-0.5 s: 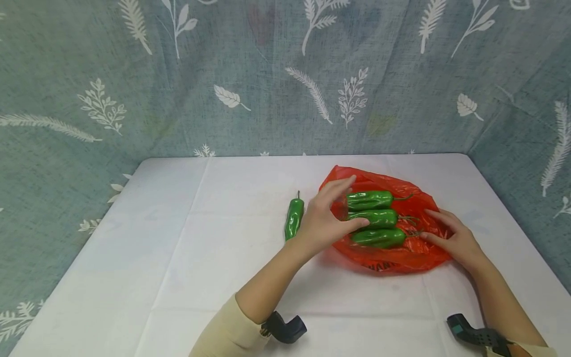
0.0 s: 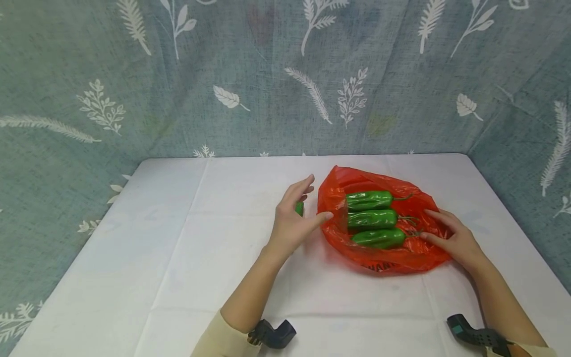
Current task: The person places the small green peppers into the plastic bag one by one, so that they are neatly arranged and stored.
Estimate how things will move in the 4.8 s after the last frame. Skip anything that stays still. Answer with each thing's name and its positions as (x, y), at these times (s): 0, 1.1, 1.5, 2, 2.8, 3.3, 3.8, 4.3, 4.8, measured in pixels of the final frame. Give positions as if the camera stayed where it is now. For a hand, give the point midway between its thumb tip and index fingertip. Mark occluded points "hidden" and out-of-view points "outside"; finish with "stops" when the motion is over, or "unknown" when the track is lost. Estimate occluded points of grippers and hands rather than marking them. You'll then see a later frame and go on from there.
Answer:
small green pepper: (296, 217) (296, 217) (293, 222) (292, 220) (290, 207) (296, 193) (313, 181) (343, 175) (370, 180)
left hand: (313, 193) (292, 200) (292, 207) (285, 208) (283, 195) (290, 181) (309, 169) (340, 166) (364, 173)

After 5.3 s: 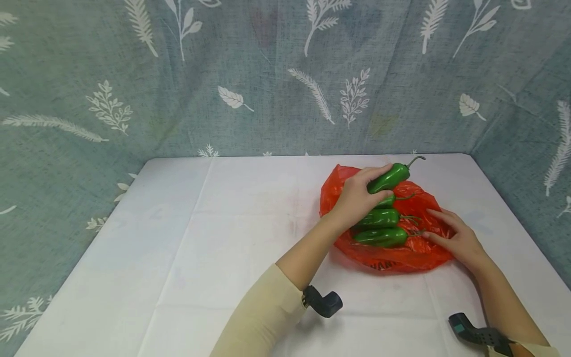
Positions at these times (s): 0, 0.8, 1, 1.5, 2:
small green pepper: (384, 181) (378, 198) (376, 201) (372, 202) hidden
left hand: (381, 178) (371, 195) (369, 199) (366, 202) unknown

